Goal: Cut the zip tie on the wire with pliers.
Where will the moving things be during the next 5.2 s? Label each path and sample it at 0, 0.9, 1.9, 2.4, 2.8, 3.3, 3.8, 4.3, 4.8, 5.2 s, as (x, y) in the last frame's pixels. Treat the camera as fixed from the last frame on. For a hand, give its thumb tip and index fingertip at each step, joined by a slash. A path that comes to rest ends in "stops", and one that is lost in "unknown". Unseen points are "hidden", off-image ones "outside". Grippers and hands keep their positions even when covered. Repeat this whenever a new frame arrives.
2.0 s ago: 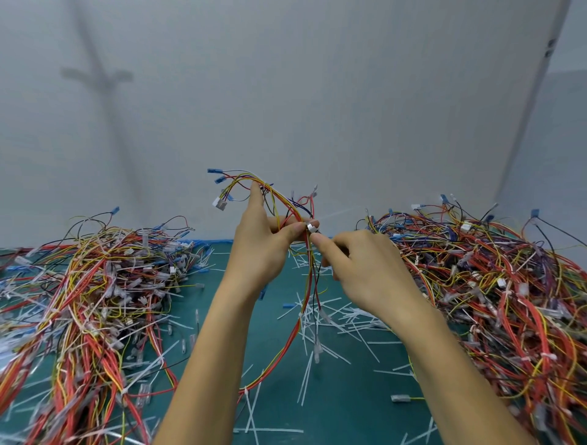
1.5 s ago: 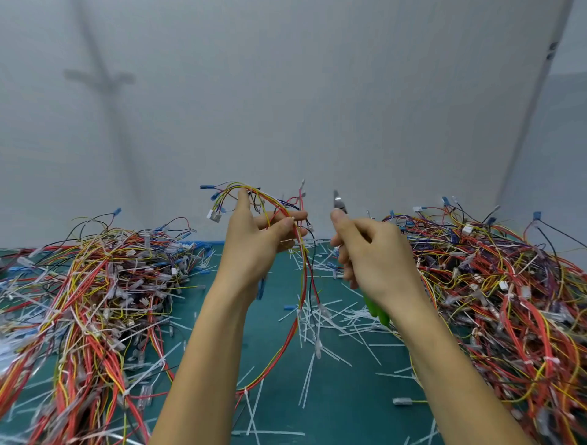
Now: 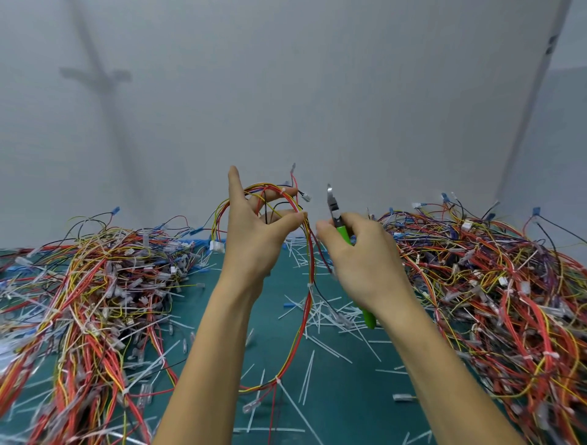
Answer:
red and yellow wire harness: (311, 261) (311, 263) (305, 261) (309, 266) (314, 267) (303, 264) (303, 264) (302, 266) (295, 264) (294, 273)
green-handled cutting pliers: (344, 237) (331, 247) (350, 242) (360, 234) (363, 232) (336, 240) (336, 244) (336, 246) (355, 256) (326, 276)
left hand: (300, 213)/(234, 163) (303, 217)/(238, 156) (274, 207)/(226, 186) (329, 227)/(256, 157) (327, 239)/(260, 157) (309, 226)/(242, 149) (308, 227)/(242, 148) (308, 230)/(243, 152) (288, 216)/(224, 165) (261, 218)/(219, 203)
right hand: (318, 217)/(324, 245) (318, 220)/(316, 263) (320, 234)/(324, 249) (321, 228)/(333, 224) (326, 224)/(337, 221) (321, 229)/(332, 266) (327, 239)/(339, 276) (322, 239)/(341, 281) (333, 208)/(337, 253) (305, 294)/(300, 277)

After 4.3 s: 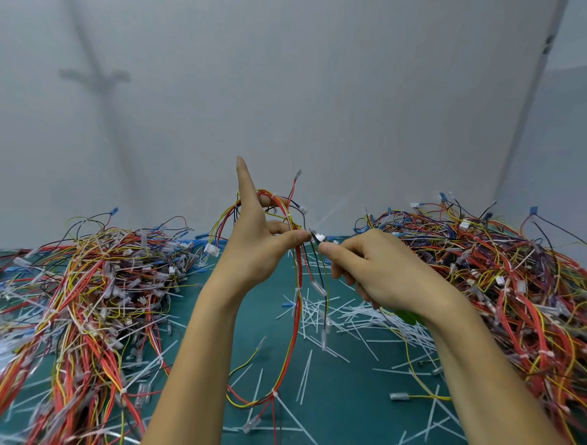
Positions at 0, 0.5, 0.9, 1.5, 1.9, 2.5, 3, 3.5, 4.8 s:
red and yellow wire harness: (299, 266) (292, 264) (291, 272) (312, 258) (319, 256) (312, 254) (310, 257) (313, 257) (283, 249)
green-handled cutting pliers: (332, 246) (351, 255) (323, 276) (344, 236) (350, 240) (346, 237) (341, 256) (338, 254) (348, 276)
left hand: (305, 230)/(240, 153) (285, 216)/(221, 165) (258, 218)/(217, 203) (253, 241)/(244, 224) (279, 239)/(274, 246) (307, 227)/(314, 242) (294, 226)/(303, 238) (300, 230)/(306, 242) (285, 219)/(280, 205)
right hand: (319, 239)/(338, 280) (329, 208)/(333, 252) (302, 294)/(297, 277) (318, 217)/(314, 234) (329, 217)/(322, 229) (318, 224)/(320, 232) (307, 249)/(339, 272) (306, 237)/(332, 271) (301, 243)/(312, 267)

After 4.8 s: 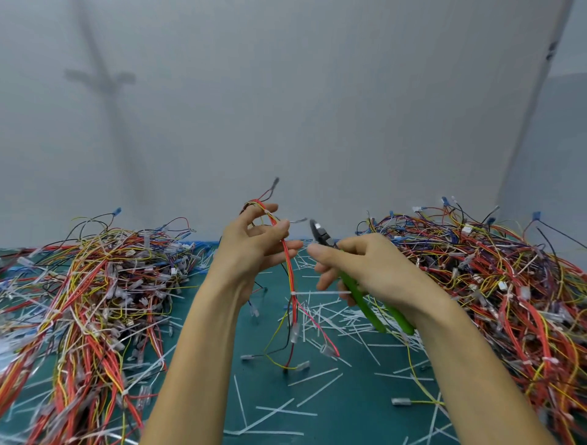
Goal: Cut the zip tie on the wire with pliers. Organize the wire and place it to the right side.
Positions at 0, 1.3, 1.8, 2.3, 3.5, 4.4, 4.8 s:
red and yellow wire harness: (286, 252) (305, 238) (305, 238) (301, 238) (275, 232) (275, 222) (337, 274)
green-handled cutting pliers: hidden (367, 234) (368, 231) hidden (344, 283) (348, 346) (348, 346)
left hand: (288, 222)/(283, 208) (324, 246)/(318, 230) (311, 238)/(316, 234) (304, 226)/(308, 221) (269, 209)/(274, 201) (272, 222)/(288, 200) (304, 301)/(335, 290)
right hand: (304, 247)/(315, 271) (330, 227)/(336, 232) (336, 216)/(338, 223) (316, 235)/(329, 278) (334, 281)/(355, 299) (328, 265)/(332, 272) (349, 222)/(320, 243)

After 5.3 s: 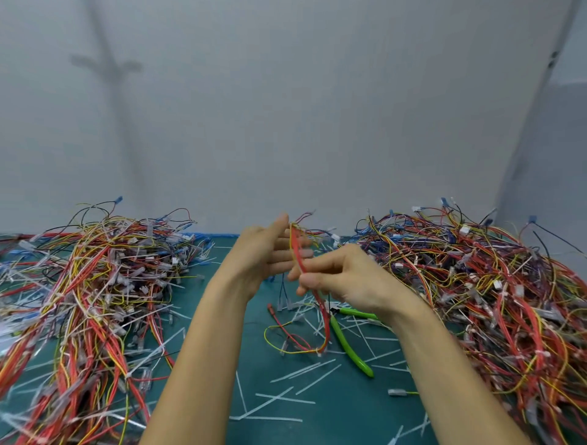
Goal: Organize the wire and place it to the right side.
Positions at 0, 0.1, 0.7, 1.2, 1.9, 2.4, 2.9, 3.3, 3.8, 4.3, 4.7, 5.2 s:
red and yellow wire harness: (301, 266) (289, 269) (318, 257) (358, 254) (350, 255) (364, 248) (352, 254) (332, 253) (308, 252) (328, 252) (310, 247) (292, 206)
left hand: (287, 218)/(303, 239) (290, 217)/(303, 234) (324, 241)/(327, 220) (350, 271)/(349, 242) (307, 223)/(308, 225) (282, 198)/(284, 193) (272, 167)/(281, 182) (347, 239)/(340, 235) (295, 192)/(297, 192) (337, 215)/(319, 194) (301, 191)/(273, 171) (244, 174)/(223, 179)
right hand: (301, 276)/(292, 279) (291, 289)/(282, 293) (367, 186)/(362, 192) (358, 201)/(347, 200) (340, 210)/(334, 204) (361, 202)/(343, 196) (348, 205)/(334, 200) (350, 185)/(304, 210) (307, 274)/(310, 242) (314, 237)/(304, 217) (309, 235)/(328, 205) (319, 232)/(311, 249)

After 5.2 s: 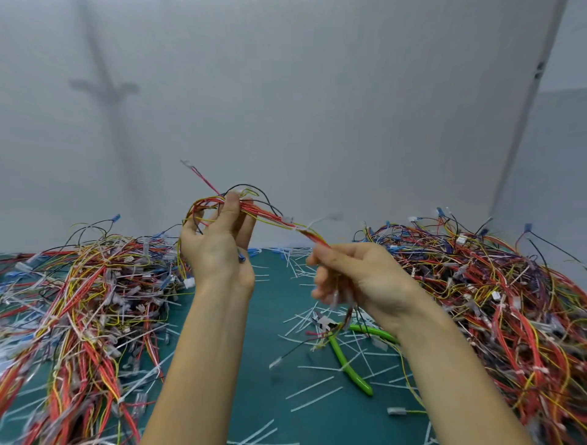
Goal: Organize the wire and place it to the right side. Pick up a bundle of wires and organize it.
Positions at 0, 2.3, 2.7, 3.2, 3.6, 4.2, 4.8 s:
red and yellow wire harness: (284, 224) hidden (492, 322) (492, 322) hidden hidden hidden
red and yellow wire harness: hidden hidden hidden hidden hidden (145, 301) (158, 284)
right hand: (312, 250)/(304, 267) (363, 200)/(360, 160) (348, 210)/(336, 185) (343, 224)/(335, 202) (322, 246)/(321, 225) (313, 249)/(310, 231) (315, 246)/(308, 233)

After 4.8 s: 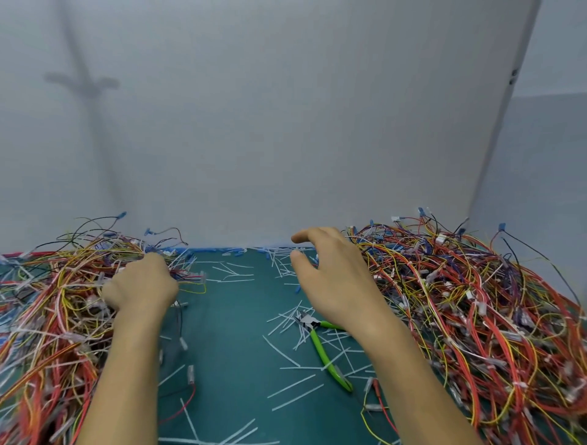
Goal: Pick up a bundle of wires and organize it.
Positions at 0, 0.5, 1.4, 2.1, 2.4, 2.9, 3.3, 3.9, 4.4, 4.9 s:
red and yellow wire harness: (138, 284) (253, 257) (349, 278) (291, 282) (306, 285) (314, 281) (318, 276) (317, 276) (280, 267) (279, 262)
left hand: (165, 286)/(153, 274) (266, 232)/(258, 215) (268, 233)/(268, 236) (271, 233)/(286, 226) (305, 240)/(318, 241) (298, 229)/(301, 228) (292, 226)/(309, 218) (322, 238)/(327, 239) (269, 201)/(269, 197) (249, 200)/(244, 203)
right hand: (295, 245)/(290, 232) (295, 237)/(285, 251) (347, 226)/(351, 220) (328, 231)/(339, 199) (306, 235)/(308, 228) (305, 234)/(307, 228) (308, 229)/(320, 227) (317, 222)/(316, 220) (306, 230)/(315, 224) (326, 221)/(318, 218)

